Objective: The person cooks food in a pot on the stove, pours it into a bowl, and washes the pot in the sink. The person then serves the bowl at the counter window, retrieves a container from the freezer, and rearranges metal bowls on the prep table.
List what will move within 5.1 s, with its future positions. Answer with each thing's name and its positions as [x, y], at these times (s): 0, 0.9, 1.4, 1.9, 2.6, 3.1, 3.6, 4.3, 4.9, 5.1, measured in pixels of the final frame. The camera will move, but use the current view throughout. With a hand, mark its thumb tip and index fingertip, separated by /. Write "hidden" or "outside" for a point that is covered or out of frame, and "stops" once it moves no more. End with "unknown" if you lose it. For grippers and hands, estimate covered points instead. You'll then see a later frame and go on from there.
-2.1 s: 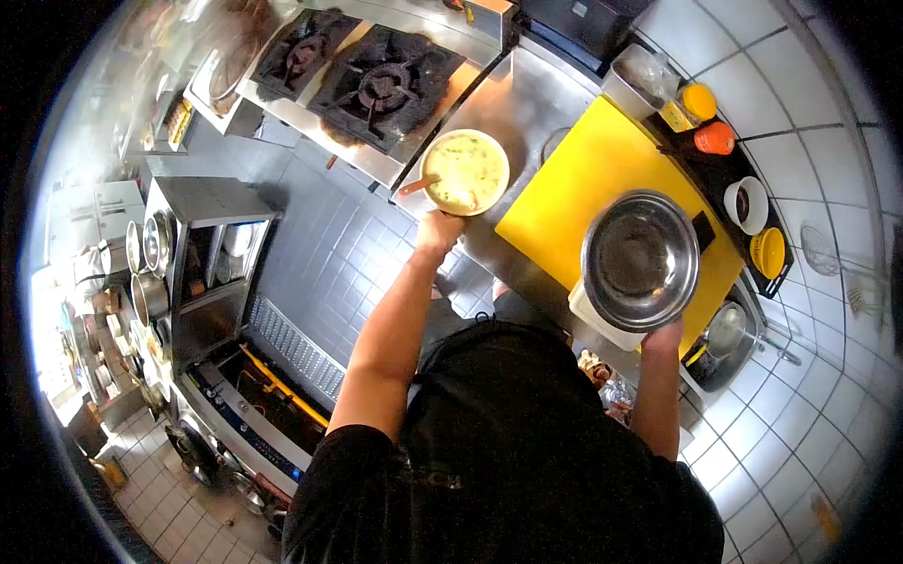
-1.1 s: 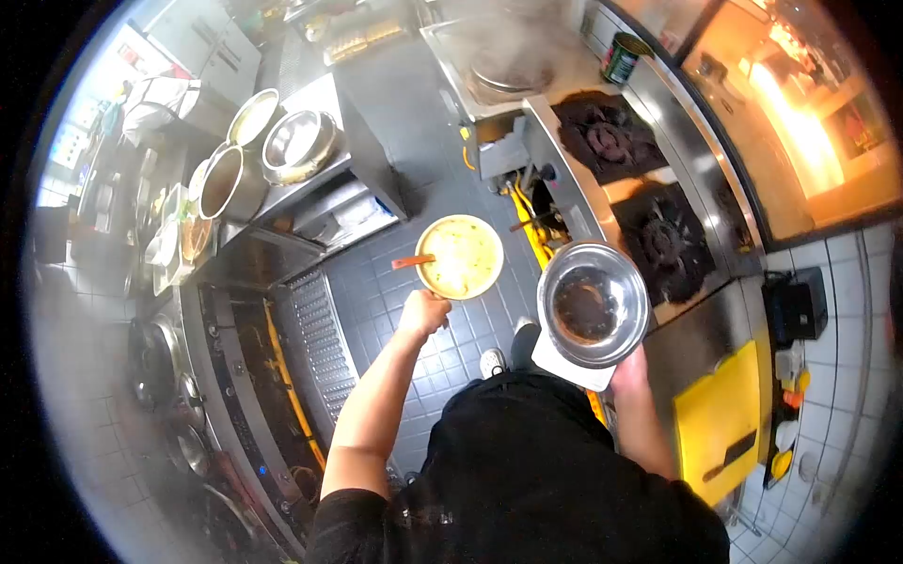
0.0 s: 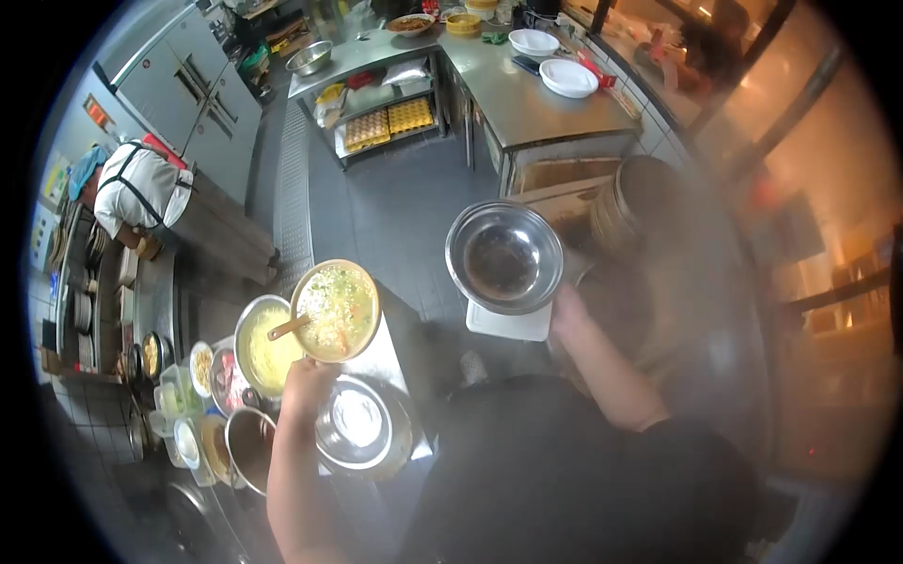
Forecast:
yellow bowl of soup with a wooden spoon: [336, 310] [392, 68] [459, 28] [535, 15] [624, 62] [660, 95] [684, 98] stops
small stainless steel bowl: [504, 257] [515, 75] [528, 78] [539, 84] stops
white lidded plastic container: [508, 313] [501, 120] [506, 115] [520, 118] [536, 122] stops
sliding glass window pane with a red handle: hidden [676, 58] [676, 58] [676, 58] [679, 58] [657, 31] [651, 24] [654, 27] [653, 31] [653, 42]
small white paper slip: hidden hidden hidden hidden hidden hidden [652, 90] [668, 98] [630, 74] [602, 56]
left hand: [335, 366]/[335, 372] [372, 93]/[371, 93] [432, 36]/[433, 37] [507, 15]/[507, 15] [598, 52]/[597, 54] [630, 83]/[628, 81] [663, 95]/[658, 91] [680, 95]/[678, 97] [631, 78]/[640, 77] [598, 56]/[607, 52]
right hand: [546, 270]/[534, 266] [535, 102]/[529, 101] [536, 110]/[533, 108] [546, 115]/[547, 116] [697, 75]/[710, 83] [667, 43]/[679, 45] [654, 38]/[669, 44] [658, 41]/[671, 43] [669, 45]/[678, 45] [684, 57]/[691, 60]

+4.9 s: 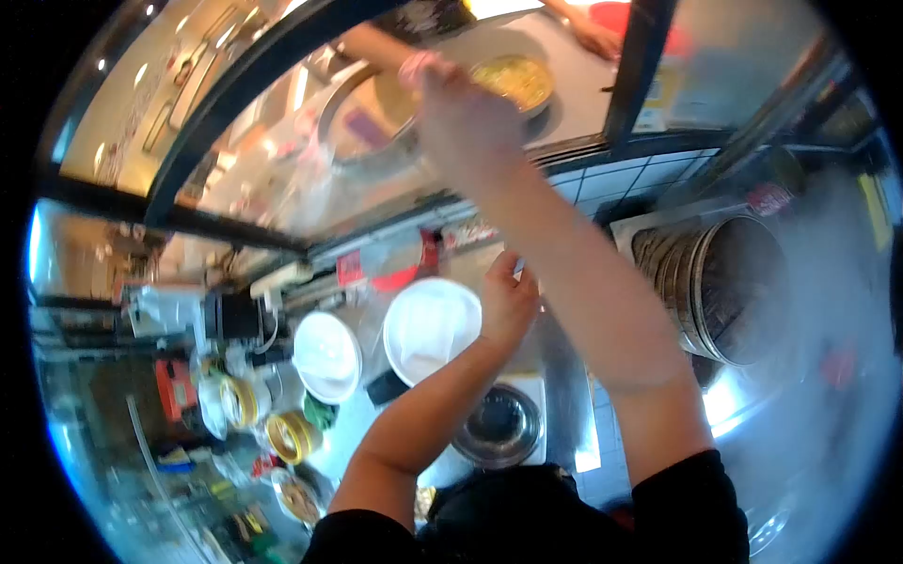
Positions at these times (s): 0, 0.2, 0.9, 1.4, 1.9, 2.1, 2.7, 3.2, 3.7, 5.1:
small stainless steel bowl: [495, 424] [495, 424] [495, 424] [495, 424] [475, 449] [425, 454] [376, 551] outside outside outside
white lidded plastic container: [525, 399] [525, 399] [525, 399] [531, 437] [535, 447] [533, 407] [502, 432] [383, 515] outside outside
sliding glass window pane with a red handle: [346, 138] [409, 159] [435, 208] [435, 208] [435, 208] [435, 208] hidden hidden hidden hidden
small white paper slip: [519, 268] [447, 322] [372, 444] [437, 439] [423, 470] [418, 481] [407, 557] outside outside outside
left hand: [542, 273]/[525, 237] [449, 335]/[427, 300] [369, 443]/[371, 436] [428, 432]/[439, 429] [440, 453]/[440, 448] [404, 467]/[406, 463] [396, 562]/[396, 559] outside outside outside
right hand: [428, 105]/[431, 75] [501, 77]/[516, 58] [578, 169]/[601, 144] [540, 451]/[546, 441] [528, 465]/[524, 460] [536, 463]/[537, 445] [516, 491]/[511, 457] outside/[384, 550] outside outside

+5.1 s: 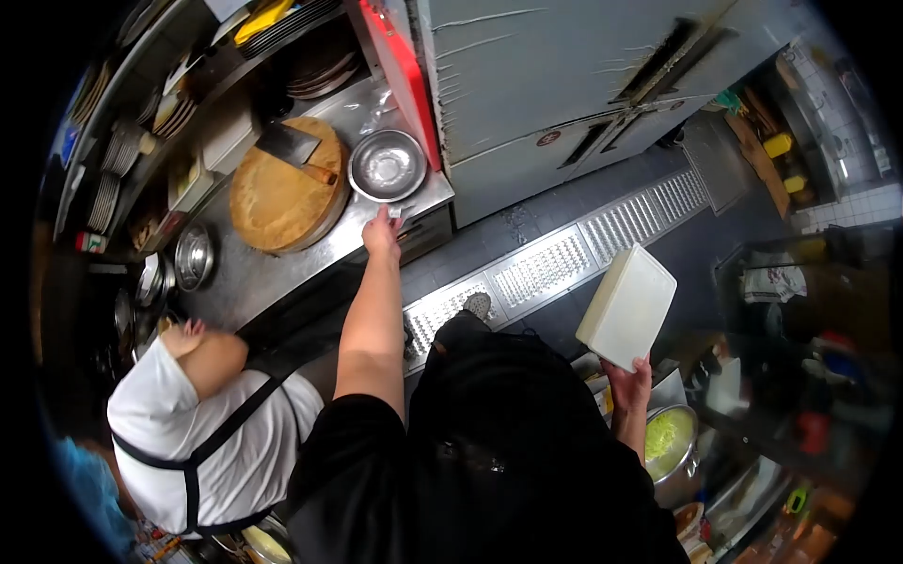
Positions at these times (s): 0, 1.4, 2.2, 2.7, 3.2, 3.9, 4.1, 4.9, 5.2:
white lidded plastic container: [626, 307] [719, 212] [640, 148] [736, 86] [723, 0] hidden hidden hidden hidden
small white paper slip: [395, 213] [681, 207] [625, 188] [731, 118] [722, 22] [669, 257] [633, 329] [590, 371] [574, 386]
grey freezer door with a black handle: [734, 39] [734, 39] [751, 47] [821, 107] [839, 117] [797, 66] [777, 65] [752, 101] hidden
left hand: [383, 204]/[385, 214] [695, 180]/[682, 192] [628, 158]/[616, 160] [728, 86]/[723, 98] [724, 2]/[718, 6] [615, 246]/[617, 247] [601, 330]/[615, 318] [560, 393]/[555, 392] [574, 383]/[568, 386]
right hand: [639, 361]/[639, 330] [741, 187]/[718, 180] [707, 46]/[706, 54] [777, 148]/[771, 137] [789, 166]/[779, 155] [736, 92]/[729, 75] [710, 67]/[708, 57] [586, 257]/[558, 240] [556, 258]/[523, 247]

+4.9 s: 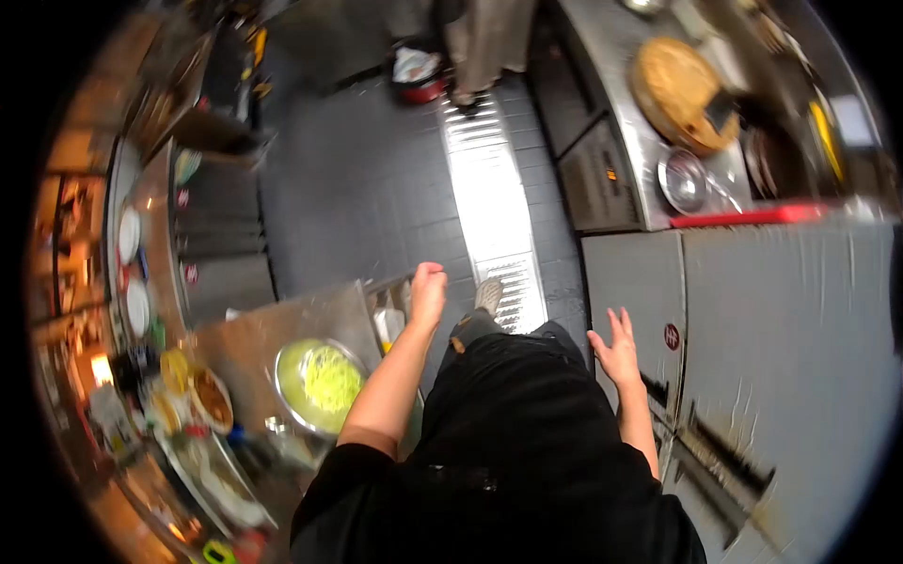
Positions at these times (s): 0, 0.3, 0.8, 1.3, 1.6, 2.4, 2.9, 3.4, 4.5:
small white paper slip: [451, 319] [438, 297] [405, 81] hidden hidden hidden hidden hidden hidden
left hand: [440, 276]/[441, 273] [442, 298]/[439, 290] [395, 80]/[372, 101] [485, 247]/[470, 251] [434, 224]/[421, 234] [428, 156]/[420, 160] [467, 117]/[462, 122] [458, 138]/[447, 140] [443, 137]/[435, 141]
right hand: [591, 336]/[612, 311] [596, 304]/[610, 274] [635, 236]/[642, 205] [638, 265]/[621, 281] [628, 224]/[620, 231] [650, 171]/[634, 187] [658, 183]/[646, 191] [612, 211]/[587, 210] [631, 133]/[634, 141]

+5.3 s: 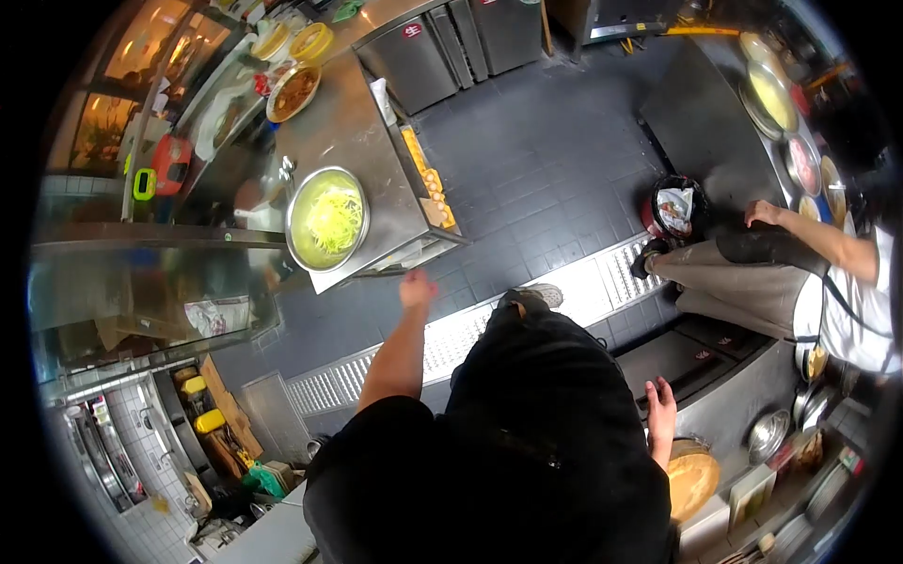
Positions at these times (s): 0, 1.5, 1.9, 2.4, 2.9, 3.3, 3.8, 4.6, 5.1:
left hand: [422, 270]/[423, 271] [539, 326]/[587, 322] [547, 331]/[594, 331] [541, 326]/[584, 330] [543, 324]/[574, 333] [555, 304]/[570, 309] [568, 336]/[583, 337] [549, 286]/[562, 290] [571, 283]/[579, 288]
right hand: [649, 384]/[658, 377] [563, 440]/[546, 435] [572, 436]/[556, 430] [575, 432]/[560, 426] [552, 439]/[540, 429] [520, 440]/[510, 428] [515, 443]/[507, 430] [518, 438]/[514, 426] [556, 487]/[550, 474]

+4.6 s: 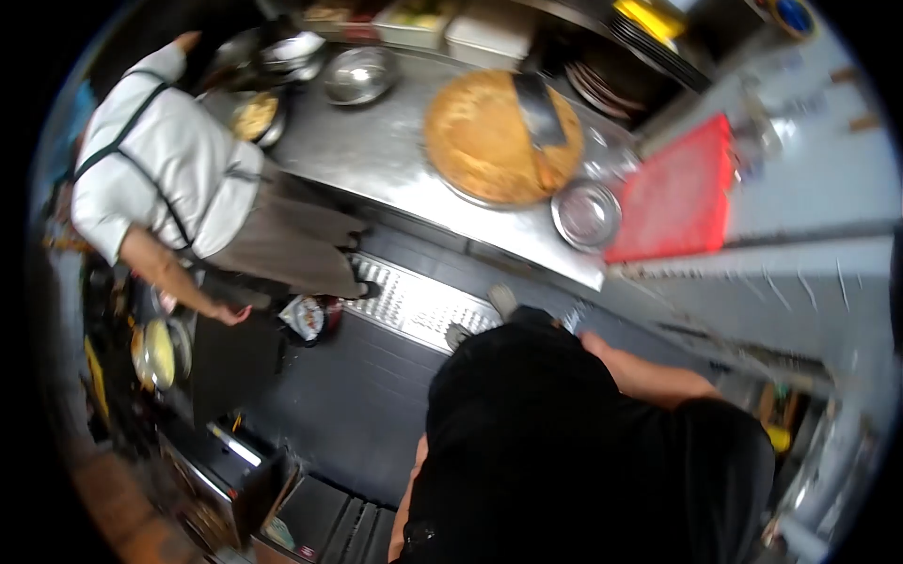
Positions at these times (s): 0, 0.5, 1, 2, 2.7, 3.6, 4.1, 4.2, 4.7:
small stainless steel bowl: [586, 216] [586, 216] [585, 224] [494, 129] [486, 114] [493, 120] stops
wide shallow stainless steel bowl: [293, 54] [293, 54] [293, 54] [293, 54] [311, 60] [349, 50] stops
white square dish: [298, 47] [298, 47] [298, 47] [298, 47] [328, 53] [370, 72] [349, 67] [337, 49] outside
left hand: [440, 436]/[435, 419] [424, 436]/[422, 420] [415, 388]/[414, 372] [281, 56]/[279, 64] [286, 75]/[287, 75] [385, 70]/[378, 69] [323, 55]/[326, 56] [319, 31]/[321, 31] outside
right hand: [573, 334]/[566, 345] [586, 281]/[581, 284] [586, 252]/[585, 247] [515, 153]/[521, 144] [496, 116]/[524, 116] [508, 129]/[536, 115] [514, 127]/[540, 113] [515, 127]/[541, 113] [520, 132]/[546, 114]

